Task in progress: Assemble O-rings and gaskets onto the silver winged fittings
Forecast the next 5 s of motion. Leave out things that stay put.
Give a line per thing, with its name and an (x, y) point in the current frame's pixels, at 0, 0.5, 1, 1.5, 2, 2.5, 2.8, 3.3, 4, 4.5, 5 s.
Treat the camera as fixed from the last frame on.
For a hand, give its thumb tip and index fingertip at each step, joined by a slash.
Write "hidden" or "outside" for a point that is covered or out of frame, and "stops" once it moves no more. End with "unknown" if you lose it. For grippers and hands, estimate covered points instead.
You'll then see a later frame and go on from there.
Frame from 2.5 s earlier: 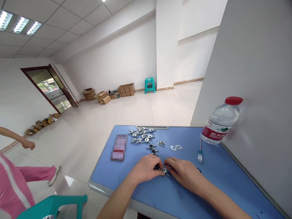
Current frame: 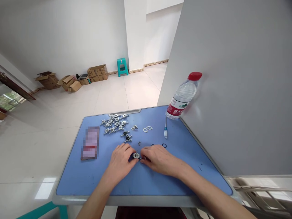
right hand: (143, 159)/(146, 161) (144, 159)/(146, 161) (146, 161)/(149, 164) (148, 161)/(150, 166) (148, 160)/(150, 164) (148, 160)/(149, 164) (146, 158)/(142, 159) (146, 158)/(140, 159) (148, 159)/(149, 164) stops

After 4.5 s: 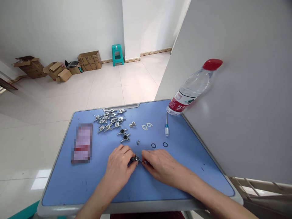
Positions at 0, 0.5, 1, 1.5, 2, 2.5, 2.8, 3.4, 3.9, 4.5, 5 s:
small silver screw: (139, 141) (139, 141) (139, 141) (139, 142) (140, 154) (137, 158) stops
right hand: (147, 161)/(149, 166) (147, 162)/(149, 167) (147, 141)/(141, 142) (144, 141)/(140, 142) (143, 155)/(141, 158) (141, 160)/(138, 163) (142, 159)/(140, 162) (141, 159)/(140, 162) stops

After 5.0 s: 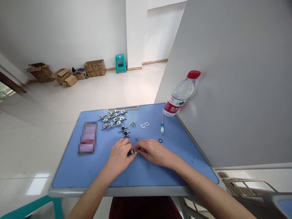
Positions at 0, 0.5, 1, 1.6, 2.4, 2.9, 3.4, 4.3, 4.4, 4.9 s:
small clear-handled screwdriver: hidden hidden hidden hidden (146, 142) (141, 144) (141, 145) stops
right hand: (140, 150)/(139, 154) (141, 150)/(138, 154) (143, 138)/(142, 144) (139, 150)/(138, 153) (142, 137)/(141, 145) (139, 143)/(138, 148) (139, 145)/(138, 151) (138, 145)/(132, 142) stops

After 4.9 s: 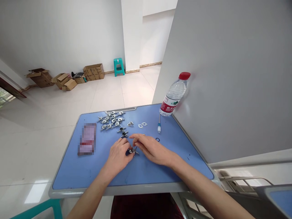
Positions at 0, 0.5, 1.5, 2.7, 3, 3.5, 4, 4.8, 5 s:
small clear-handled screwdriver: (137, 145) (138, 144) (138, 143) (139, 141) (142, 143) (140, 143) (138, 137) (143, 134) (144, 134)
left hand: (131, 152)/(132, 153) (131, 152)/(131, 153) (131, 151)/(131, 153) (130, 151)/(131, 153) (130, 150)/(131, 153) (132, 153)/(130, 152) (131, 163)/(137, 162) (128, 151)/(135, 146) (131, 151)/(135, 149)
right hand: (137, 144)/(129, 141) (138, 143)/(129, 142) (135, 143)/(132, 142) (138, 140)/(136, 139) (139, 142)/(139, 145) (137, 144)/(136, 145) (137, 138)/(133, 138) (145, 131)/(143, 128) (146, 131)/(144, 129)

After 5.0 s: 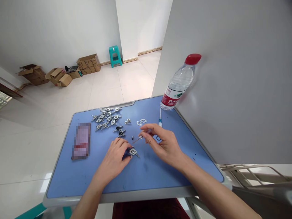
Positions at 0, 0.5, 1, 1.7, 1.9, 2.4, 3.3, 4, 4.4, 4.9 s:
small clear-handled screwdriver: (141, 137) (140, 139) (139, 143) (139, 143) (139, 143) (139, 141) (142, 137) (150, 125) hidden hidden
right hand: (143, 134)/(141, 131) (142, 135)/(139, 134) (139, 140)/(135, 139) (139, 142)/(134, 142) (140, 142)/(136, 142) (142, 139)/(137, 139) (144, 136)/(141, 135) (156, 125)/(149, 119) (151, 130)/(144, 130) (140, 134)/(133, 136)

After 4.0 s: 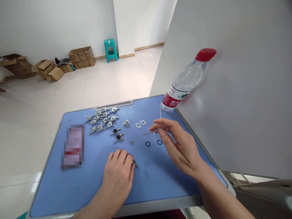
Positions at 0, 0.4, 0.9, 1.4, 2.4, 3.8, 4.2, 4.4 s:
small clear-handled screwdriver: (154, 132) hidden hidden hidden hidden (150, 146) (144, 153) (143, 155)
small silver screw: (132, 141) (132, 141) (132, 141) (132, 142) (134, 162) hidden hidden hidden
left hand: (130, 160)/(134, 162) (130, 161)/(134, 162) (130, 162)/(133, 163) (128, 167)/(134, 164) (128, 164)/(131, 167) (126, 169)/(134, 163) (131, 164)/(132, 167) (129, 162)/(132, 166)
right hand: (160, 131)/(153, 124) (155, 137)/(146, 136) (139, 139)/(132, 141) (139, 140)/(135, 143) (136, 158)/(137, 164) (143, 142)/(142, 150) (137, 155)/(136, 161) (136, 157)/(134, 162)

